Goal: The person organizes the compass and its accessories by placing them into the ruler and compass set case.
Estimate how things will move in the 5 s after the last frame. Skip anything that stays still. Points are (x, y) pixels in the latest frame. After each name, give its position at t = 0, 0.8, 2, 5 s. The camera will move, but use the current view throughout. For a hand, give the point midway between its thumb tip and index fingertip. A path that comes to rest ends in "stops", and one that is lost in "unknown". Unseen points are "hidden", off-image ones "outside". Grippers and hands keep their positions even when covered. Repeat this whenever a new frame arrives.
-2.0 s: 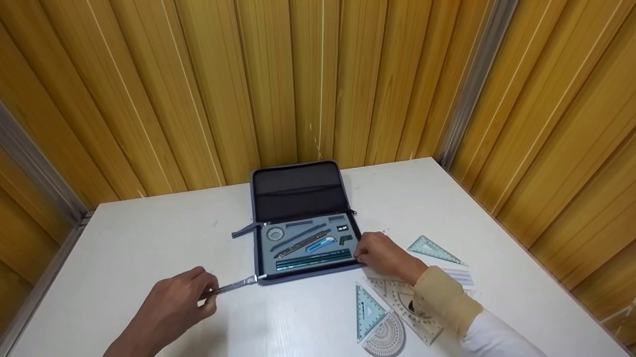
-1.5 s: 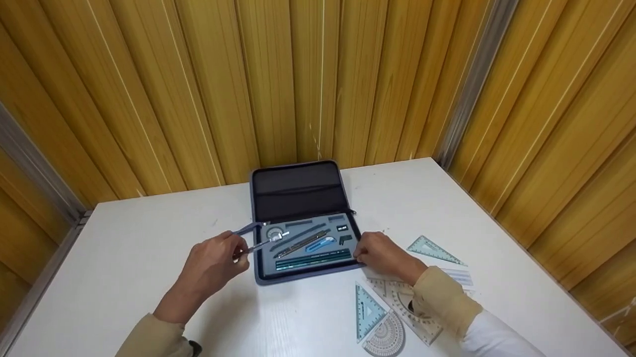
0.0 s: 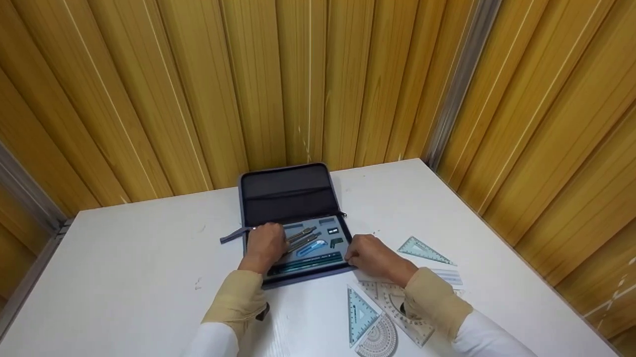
left hand: (289, 247) (284, 247) (253, 280) unknown

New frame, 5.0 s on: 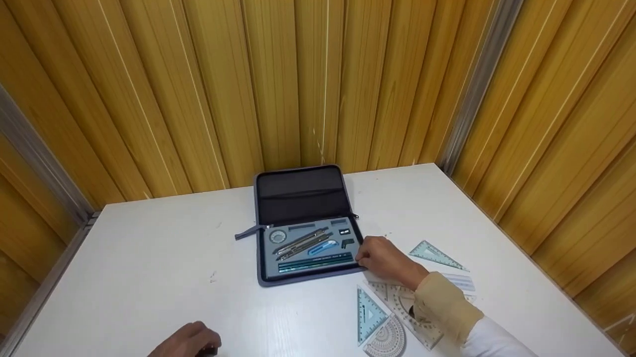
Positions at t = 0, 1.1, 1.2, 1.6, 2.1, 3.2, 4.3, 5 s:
small dark green lead case: hidden (255, 252) (259, 246) (276, 231) hidden hidden (294, 228) (294, 228)

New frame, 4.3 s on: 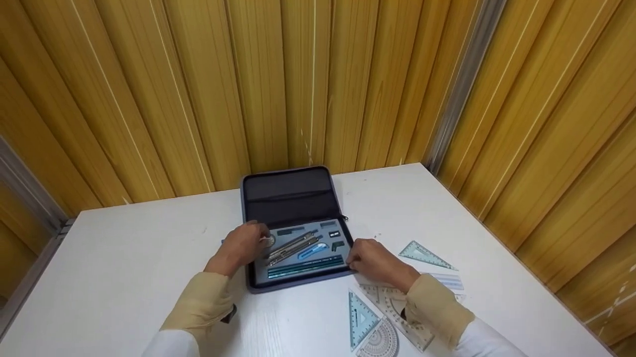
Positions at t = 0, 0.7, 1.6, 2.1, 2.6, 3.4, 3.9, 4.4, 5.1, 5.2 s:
white wrapped eraser: hidden hidden hidden hidden hidden (265, 310) (297, 274) (311, 247) (324, 228) (326, 227)
left hand: (273, 244) (254, 290) unknown

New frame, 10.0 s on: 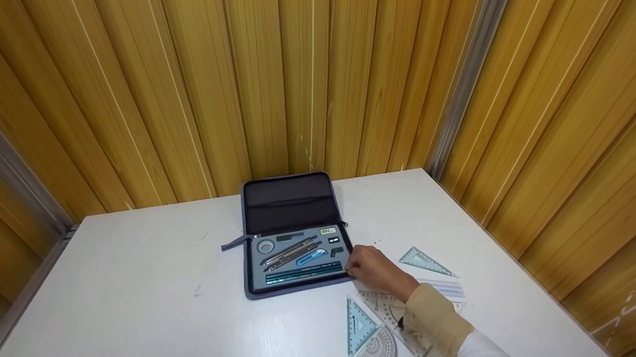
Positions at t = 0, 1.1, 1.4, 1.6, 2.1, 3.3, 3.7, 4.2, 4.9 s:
small dark green compass accessory: hidden hidden (237, 354) (251, 329) (269, 288) (287, 237) (295, 231) hidden hidden

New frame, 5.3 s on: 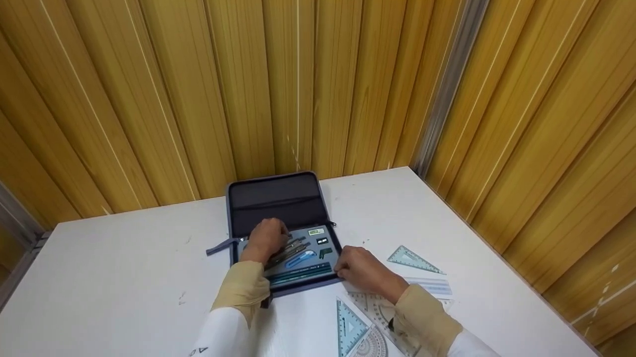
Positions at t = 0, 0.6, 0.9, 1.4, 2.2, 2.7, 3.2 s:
left hand: (292, 240) (291, 238) (286, 238) (284, 237) (266, 237) (234, 236) (225, 225)

